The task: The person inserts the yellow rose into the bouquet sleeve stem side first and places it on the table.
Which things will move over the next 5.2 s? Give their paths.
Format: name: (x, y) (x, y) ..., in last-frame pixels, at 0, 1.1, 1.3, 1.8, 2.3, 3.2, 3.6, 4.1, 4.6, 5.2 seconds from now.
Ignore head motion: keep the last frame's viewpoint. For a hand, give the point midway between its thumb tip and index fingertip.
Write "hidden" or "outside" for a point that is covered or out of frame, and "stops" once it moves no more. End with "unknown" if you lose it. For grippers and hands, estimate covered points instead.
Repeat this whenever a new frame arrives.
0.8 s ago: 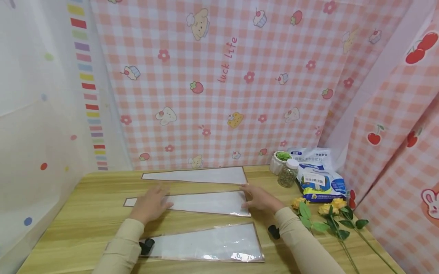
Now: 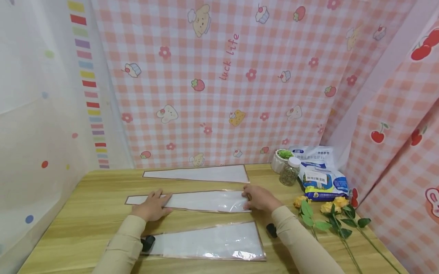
clear tapered bouquet sleeve: (197, 201) (197, 199) (197, 198) (197, 200) (194, 199) (180, 199) (176, 200) (172, 205) (171, 205) (167, 205)
right hand: (241, 199) (245, 178) (242, 179) (243, 188) (236, 189) (227, 191) (224, 194) (222, 196) (226, 194) (237, 186)

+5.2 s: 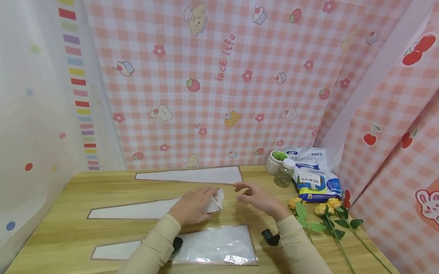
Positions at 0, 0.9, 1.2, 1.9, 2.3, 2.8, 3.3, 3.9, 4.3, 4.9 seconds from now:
yellow rose with leafy stem: (305, 225) (305, 225) (305, 225) (305, 225) (305, 225) (305, 230) (311, 222) (307, 206) (294, 189) (277, 179)
right hand: (233, 188) (288, 189) (303, 195) (303, 213) (301, 219) (299, 228) (307, 219) (301, 200) (289, 184) (272, 176)

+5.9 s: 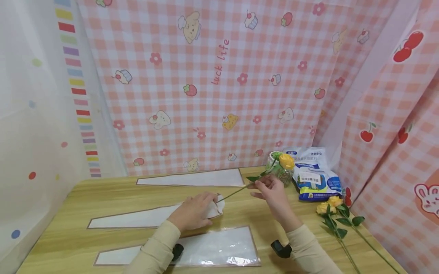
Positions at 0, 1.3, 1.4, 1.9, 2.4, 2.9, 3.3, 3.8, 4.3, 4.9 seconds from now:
yellow rose with leafy stem: (252, 183) (235, 198) (235, 198) (234, 198) (235, 199) (234, 198) (229, 196) (226, 193) (222, 191) (219, 191)
left hand: (215, 208) (219, 205) (219, 205) (218, 202) (215, 198) (212, 196) (210, 194) (207, 190) (204, 189) (208, 194)
right hand: (254, 178) (235, 195) (234, 196) (234, 198) (234, 198) (239, 198) (237, 196) (238, 197) (245, 187) (245, 183)

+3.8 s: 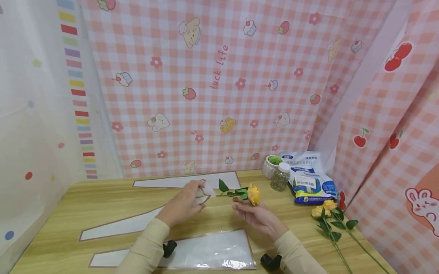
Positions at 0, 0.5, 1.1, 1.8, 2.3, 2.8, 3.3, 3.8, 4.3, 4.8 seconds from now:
clear tapered bouquet sleeve: (152, 218) (148, 218) (152, 217) (159, 214) (162, 213) (166, 211) (165, 210) (167, 210) (167, 211) (171, 212)
yellow rose with leafy stem: (223, 196) (219, 193) (217, 193) (212, 197) (212, 197) (212, 198) (212, 201) (212, 198) (208, 197) (207, 203)
left hand: (205, 192) (201, 191) (205, 197) (209, 200) (212, 199) (214, 196) (214, 196) (214, 197) (200, 199) (203, 200)
right hand: (235, 199) (242, 189) (242, 186) (235, 189) (232, 191) (230, 196) (225, 199) (229, 197) (234, 193) (237, 189)

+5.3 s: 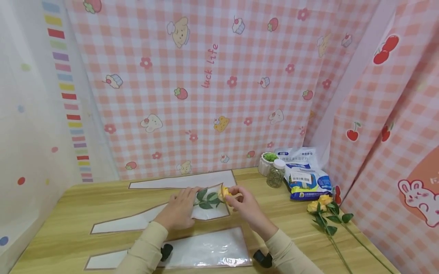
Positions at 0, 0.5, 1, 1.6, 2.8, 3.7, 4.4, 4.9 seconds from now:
clear tapered bouquet sleeve: (165, 213) (165, 212) (168, 214) (168, 212) (183, 204) stops
yellow rose with leafy stem: (198, 202) (191, 206) (197, 207) (191, 209) (189, 203) (191, 201) (186, 205) (186, 205)
left hand: (198, 200) (199, 199) (202, 200) (200, 202) (177, 199) (175, 208) (172, 238) (172, 238)
right hand: (225, 192) (222, 190) (218, 198) (218, 200) (232, 191) (245, 184) (232, 236) (237, 239)

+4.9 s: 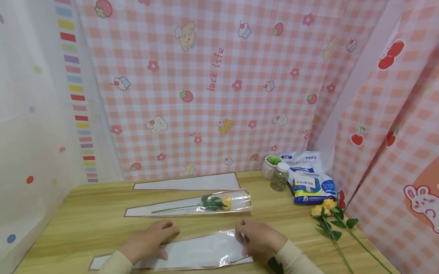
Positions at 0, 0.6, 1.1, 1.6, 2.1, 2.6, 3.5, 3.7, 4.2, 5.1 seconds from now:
clear tapered bouquet sleeve: (183, 253) (179, 251) (175, 251) (158, 258) (164, 242) (167, 236) (171, 229) (170, 229) (171, 234) (169, 239)
left hand: (176, 240) (175, 239) (186, 233) (212, 226) (216, 224) (215, 219) (220, 218) (226, 223) (223, 234) (224, 225)
right hand: (240, 242) (236, 221) (232, 219) (226, 219) (225, 219) (234, 204) (225, 212) (225, 213) (223, 217) (230, 215)

